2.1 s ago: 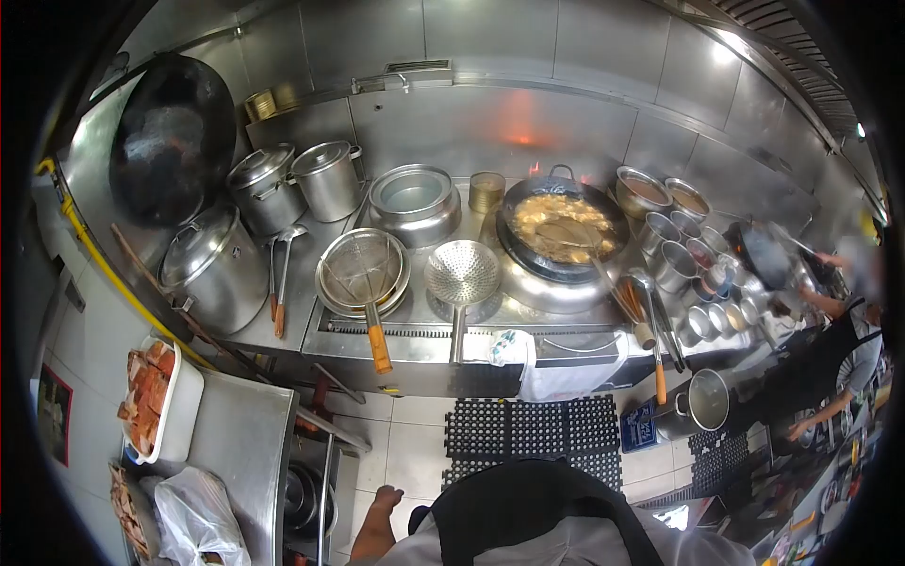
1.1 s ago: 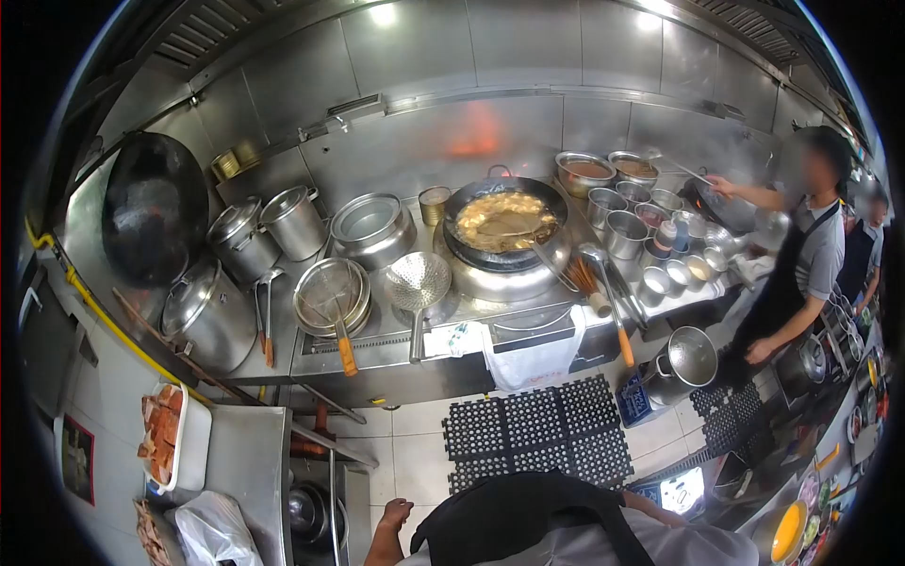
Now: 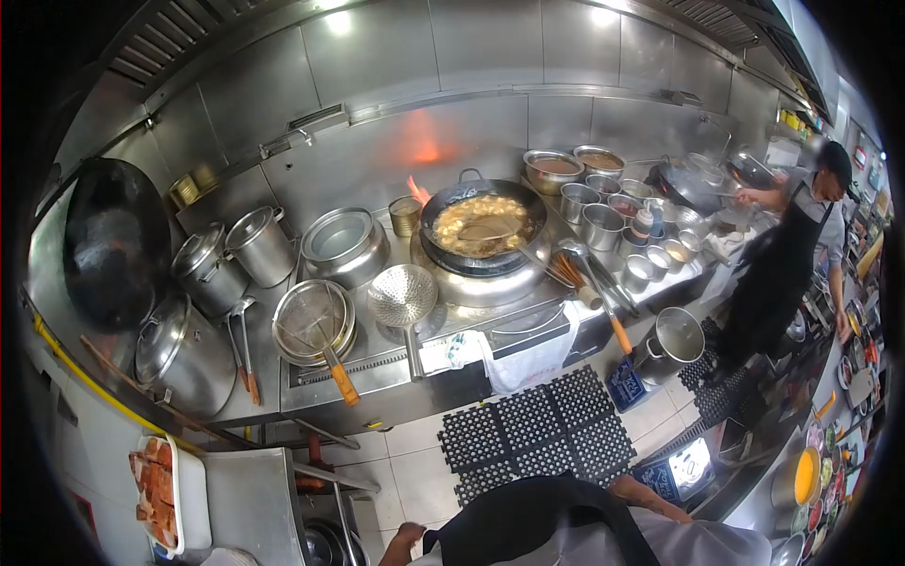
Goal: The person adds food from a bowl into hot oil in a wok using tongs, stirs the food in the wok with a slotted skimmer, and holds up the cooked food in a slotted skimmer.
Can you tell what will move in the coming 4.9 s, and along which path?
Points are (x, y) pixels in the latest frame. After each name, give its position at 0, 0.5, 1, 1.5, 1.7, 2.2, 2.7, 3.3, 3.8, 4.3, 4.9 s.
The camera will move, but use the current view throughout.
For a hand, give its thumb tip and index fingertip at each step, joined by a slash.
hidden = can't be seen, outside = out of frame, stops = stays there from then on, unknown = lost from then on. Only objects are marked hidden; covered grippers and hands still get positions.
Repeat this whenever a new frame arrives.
long-handled fine mesh skimmer: (498, 229) (498, 229) (498, 229) (498, 226) (496, 222) (495, 223) (501, 205) (489, 203) (518, 194) (488, 221) (488, 202)
left hand: (427, 518)/(430, 525) (435, 519)/(431, 515) (482, 527)/(480, 529) (473, 546)/(464, 545) (467, 550)/(460, 548) (455, 526)/(457, 531) (458, 523)/(458, 529) (460, 524)/(459, 529) (463, 526)/(462, 532) (465, 530)/(463, 535) (469, 533)/(466, 538)
right hand: (609, 510)/(612, 507) (617, 377)/(620, 373) (575, 283)/(576, 268) (553, 267)/(554, 265) (557, 255)/(559, 255) (561, 258)/(561, 257) (565, 251)/(565, 251) (563, 261)/(560, 262) (566, 248)/(566, 257) (558, 264)/(558, 271) (554, 253)/(554, 262)

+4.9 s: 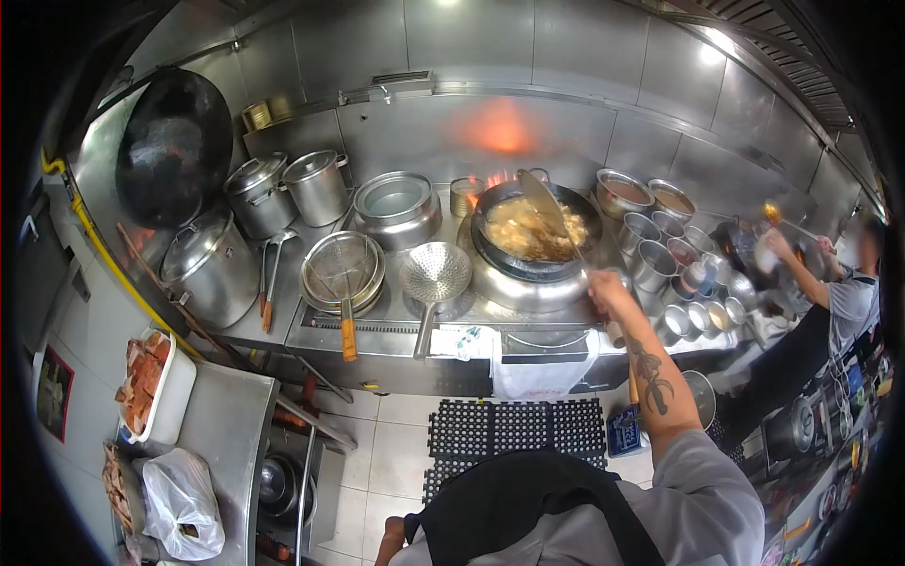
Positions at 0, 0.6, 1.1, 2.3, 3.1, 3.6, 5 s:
long-handled fine mesh skimmer: (544, 207) (586, 214) (578, 216) (549, 219) (534, 217) (515, 215) (529, 222)
left hand: (414, 519)/(410, 522) (414, 514)/(408, 516) (412, 514)/(406, 519) (410, 513)/(406, 518) (413, 512)/(408, 509) (411, 515)/(404, 510) (705, 417)/(712, 327)
right hand: (591, 278)/(588, 287) (619, 277)/(618, 284) (621, 277)/(618, 282) (593, 286)/(589, 286) (586, 290)/(580, 290) (583, 275)/(583, 281) (585, 288)/(580, 294)

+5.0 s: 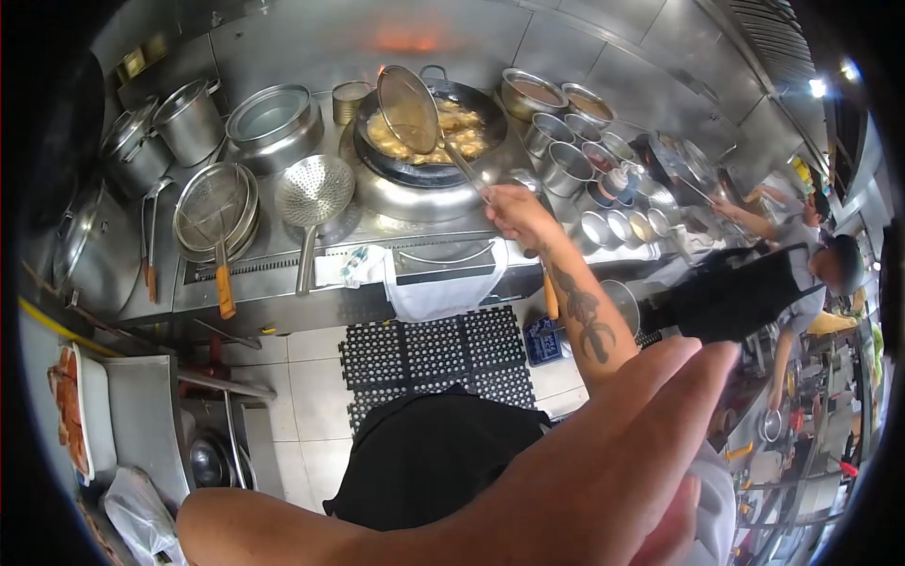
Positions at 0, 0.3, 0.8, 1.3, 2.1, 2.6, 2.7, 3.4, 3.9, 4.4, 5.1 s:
long-handled fine mesh skimmer: (410, 113) (427, 122) (426, 119) (431, 110) (406, 112) (423, 110) (421, 106) (403, 112) (398, 81) (444, 95) (453, 113)
left hand: (722, 468)/(775, 323) (672, 463)/(709, 346) (703, 493)/(757, 383) (698, 505)/(737, 390) (310, 451)/(297, 450) (309, 464)/(308, 466) (304, 460)/(304, 462) (304, 463)/(303, 467) (311, 467)/(304, 470) (313, 376)/(300, 340) (636, 420)/(635, 375)
right hand: (488, 194)/(482, 200) (508, 197)/(502, 200) (509, 203)/(506, 207) (521, 195)/(515, 206) (497, 180)/(500, 193) (505, 182)/(513, 197) (505, 182)/(513, 196) (491, 184)/(484, 187) (478, 170)/(468, 167) (509, 177)/(500, 173) (511, 192)/(504, 194)

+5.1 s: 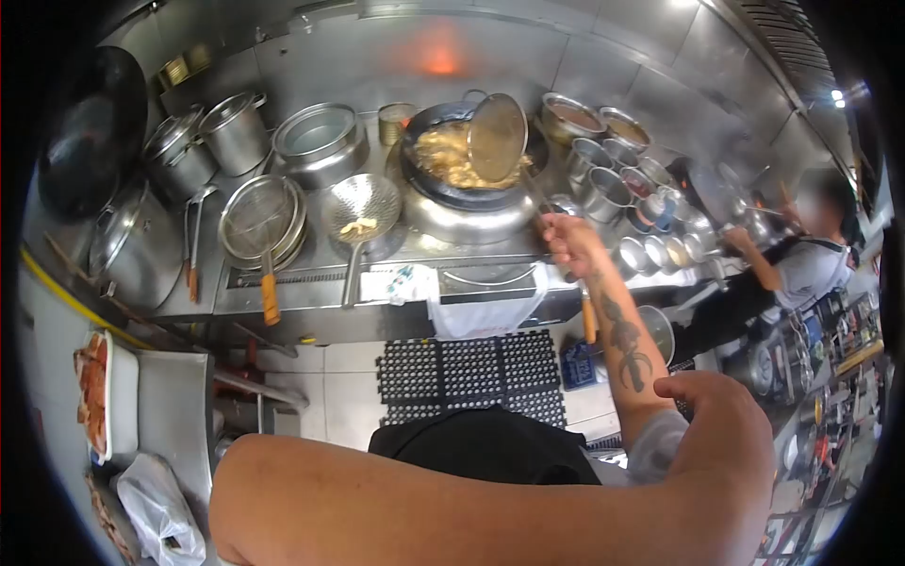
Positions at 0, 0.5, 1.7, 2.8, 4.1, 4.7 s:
long-handled fine mesh skimmer: (499, 140) (494, 137) (501, 139) (384, 141) (468, 138) (483, 138)
left hand: (664, 428)/(664, 386) (675, 448)/(666, 403) (655, 508)/(648, 487) (345, 407)/(343, 390) (352, 480)/(345, 478) (357, 481)/(350, 480)
right hand: (554, 218)/(547, 220) (545, 221)/(538, 216) (554, 217)/(547, 217) (477, 229)/(465, 224) (501, 201)/(496, 200) (530, 213)/(522, 212)

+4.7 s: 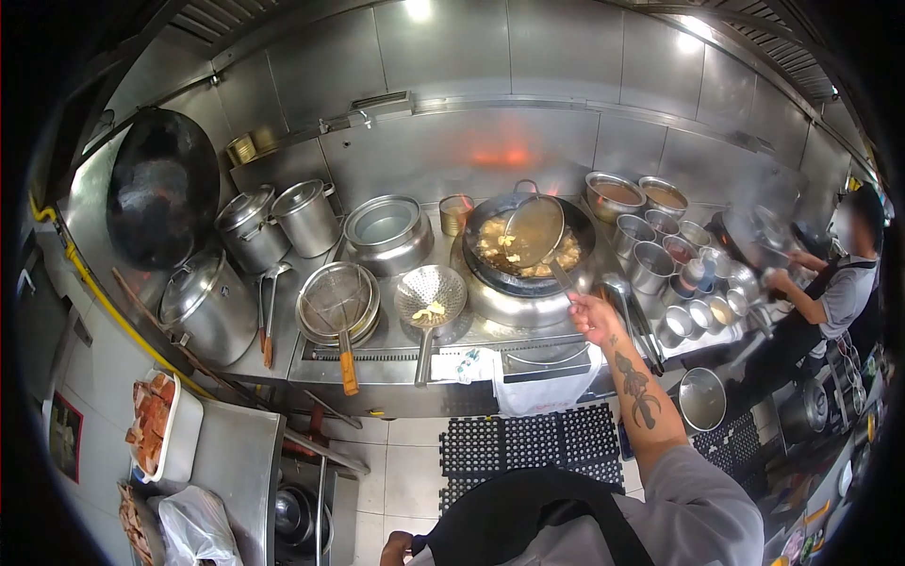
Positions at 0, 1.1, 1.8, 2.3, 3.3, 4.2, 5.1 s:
long-handled fine mesh skimmer: (534, 235) (525, 232) (533, 231) (519, 233) (516, 236) (517, 241) (452, 242)
left hand: (414, 537)/(408, 537) (416, 539)/(412, 540) (418, 540)/(415, 543) (419, 541)/(416, 544) (418, 538)/(416, 541) (416, 539)/(416, 542) (419, 550)/(420, 552)
right hand: (579, 298)/(572, 298) (574, 290)/(569, 291) (582, 297)/(580, 302) (569, 304)/(562, 302) (583, 309)/(575, 309) (561, 300)/(555, 299) (512, 322)/(506, 322)

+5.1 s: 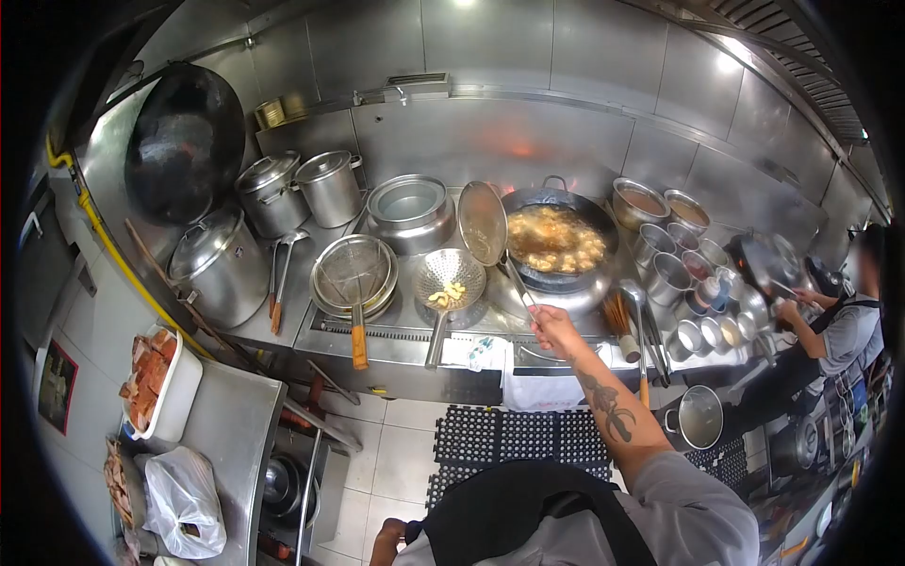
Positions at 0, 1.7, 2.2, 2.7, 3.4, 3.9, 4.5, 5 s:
long-handled fine mesh skimmer: (484, 226) (534, 213) (537, 222) (552, 204) (552, 222) (554, 226) (565, 224) (543, 204)
right hand: (534, 314)/(528, 313) (568, 282)/(565, 293) (585, 290)/(582, 298) (568, 258)/(566, 262) (580, 282)/(576, 283) (590, 289)/(583, 289) (607, 300)/(601, 300) (570, 270)/(567, 274)

